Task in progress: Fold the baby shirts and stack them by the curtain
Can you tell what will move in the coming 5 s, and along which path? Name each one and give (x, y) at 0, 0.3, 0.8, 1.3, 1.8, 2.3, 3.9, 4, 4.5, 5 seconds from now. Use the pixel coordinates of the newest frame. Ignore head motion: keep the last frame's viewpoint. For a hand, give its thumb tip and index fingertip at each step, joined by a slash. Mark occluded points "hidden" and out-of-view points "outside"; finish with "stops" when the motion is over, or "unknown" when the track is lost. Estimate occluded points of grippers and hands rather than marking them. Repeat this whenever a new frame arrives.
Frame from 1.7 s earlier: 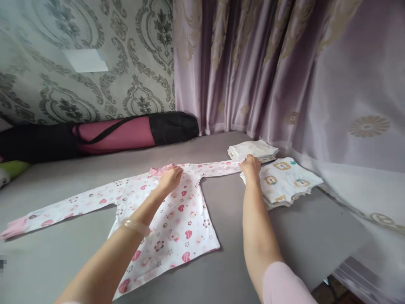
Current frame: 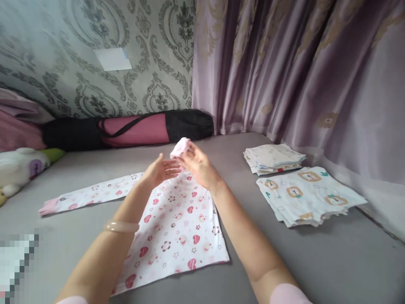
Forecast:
white and pink heart-print baby shirt: (174, 221) (171, 221) (170, 220) (171, 220) (164, 221) (161, 222) (153, 222) (153, 221) (113, 237) (144, 227)
left hand: (164, 152)/(176, 162) (157, 163)/(159, 170) (151, 170)/(151, 172) (150, 175)/(148, 176) (141, 177)/(144, 173) (136, 175)/(140, 173) (67, 193)/(56, 197) (60, 189)/(49, 195) (76, 157)/(86, 157) (115, 162)/(132, 158)
right hand: (180, 152)/(180, 143) (197, 149)/(194, 147) (190, 172)/(189, 165) (188, 175)/(193, 166) (186, 170)/(195, 162) (178, 172)/(185, 162) (130, 184)/(139, 173) (130, 186)/(138, 175) (159, 161)/(151, 167) (193, 158)/(177, 168)

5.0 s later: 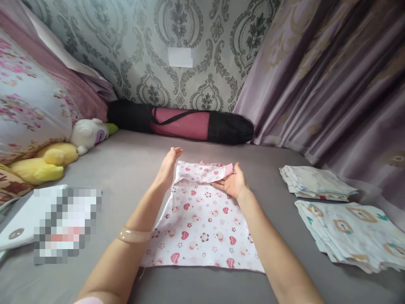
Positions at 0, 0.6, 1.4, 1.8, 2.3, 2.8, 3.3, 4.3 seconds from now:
left hand: (174, 148)/(182, 148) (186, 175)/(189, 165) (191, 177)/(192, 167) (192, 177)/(192, 168) (191, 176)/(189, 167) (193, 176)/(189, 167) (204, 226)/(204, 203) (165, 269)/(174, 239)
right hand: (235, 162)/(215, 167) (235, 174)/(233, 171) (194, 175)/(194, 165) (199, 173)/(200, 164) (213, 173)/(218, 165) (228, 184)/(230, 173) (227, 221)/(229, 201) (253, 276)/(241, 248)

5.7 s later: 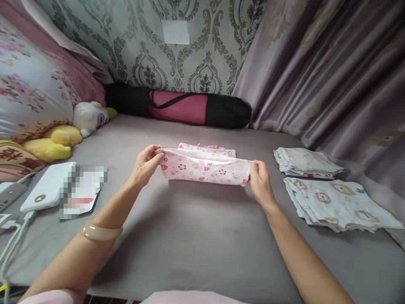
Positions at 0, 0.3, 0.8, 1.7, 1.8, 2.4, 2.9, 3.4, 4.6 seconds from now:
left hand: (167, 154)/(165, 152) (173, 142)/(173, 140) (178, 139)/(178, 141) (176, 163)/(173, 163) (175, 163)/(172, 163) (192, 154)/(196, 148) (198, 156)/(193, 149) (189, 157)/(182, 149) (181, 157)/(180, 151)
right hand: (253, 163)/(249, 164) (247, 149)/(244, 149) (238, 148)/(236, 153) (237, 170)/(237, 171) (238, 170)/(238, 172) (211, 157)/(209, 149) (207, 161)/(209, 152) (231, 161)/(235, 154) unknown

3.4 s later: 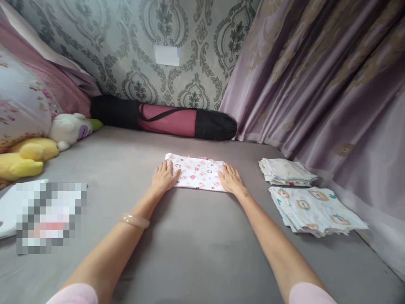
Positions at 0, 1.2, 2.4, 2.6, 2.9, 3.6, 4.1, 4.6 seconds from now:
left hand: (179, 170)/(172, 162) (170, 170)/(169, 164) (161, 165)/(164, 160) (160, 165)/(164, 160) (158, 164)/(161, 159) (177, 171)/(181, 169) (177, 160)/(177, 156) (177, 159)/(177, 158)

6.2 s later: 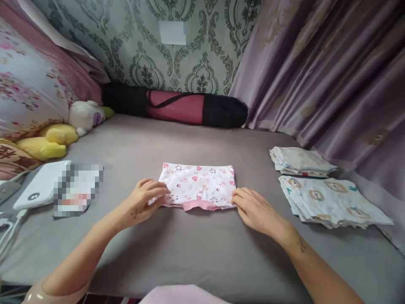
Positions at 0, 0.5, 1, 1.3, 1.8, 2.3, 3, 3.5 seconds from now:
left hand: (165, 198)/(172, 197) (191, 179)/(191, 167) (181, 178)/(182, 169) (181, 176)/(181, 168) (176, 172)/(179, 166) (167, 170)/(174, 163) (157, 165)/(164, 158) (163, 165)/(168, 159)
right hand: (238, 201)/(231, 206) (208, 179)/(211, 168) (215, 177)/(217, 166) (214, 178)/(217, 168) (189, 181)/(193, 169) (180, 179)/(185, 167) (166, 178)/(172, 166) (166, 174)/(167, 164)

